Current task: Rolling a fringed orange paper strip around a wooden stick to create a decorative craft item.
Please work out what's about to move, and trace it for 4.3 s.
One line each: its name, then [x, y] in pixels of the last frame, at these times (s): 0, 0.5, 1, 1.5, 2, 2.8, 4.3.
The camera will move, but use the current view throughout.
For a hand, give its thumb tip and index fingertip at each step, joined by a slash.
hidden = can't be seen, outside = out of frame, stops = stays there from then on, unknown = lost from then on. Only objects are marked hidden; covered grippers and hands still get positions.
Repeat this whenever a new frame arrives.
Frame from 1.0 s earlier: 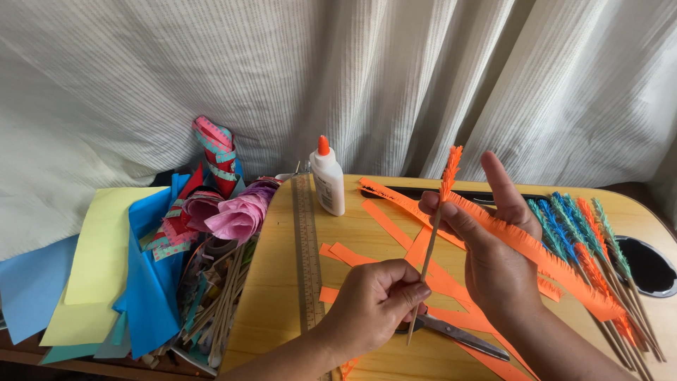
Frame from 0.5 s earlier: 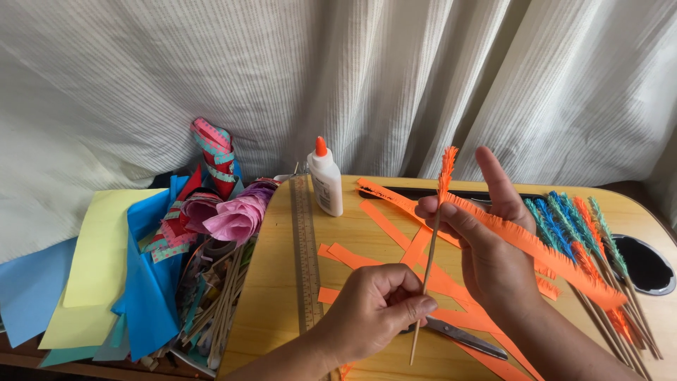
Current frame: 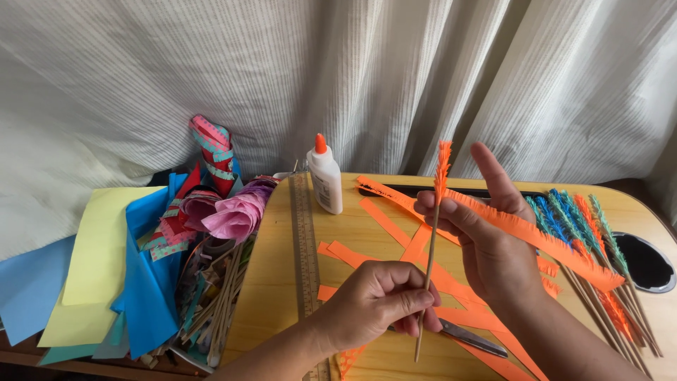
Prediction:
fringed orange paper strip: [532, 235] [529, 248] [535, 252] [527, 236] [526, 240] [522, 262] [522, 258]
left hand: [434, 297]/[431, 307] [426, 283]/[423, 295] [425, 287]/[418, 298] [434, 297]/[447, 298] [432, 293]/[430, 307] [433, 296]/[418, 307] [437, 298]/[419, 311]
right hand: [446, 203]/[475, 144] [441, 206]/[482, 153] [439, 209]/[488, 152] [443, 209]/[476, 145] [439, 208]/[467, 154] [439, 206]/[484, 155] [443, 205]/[472, 152]

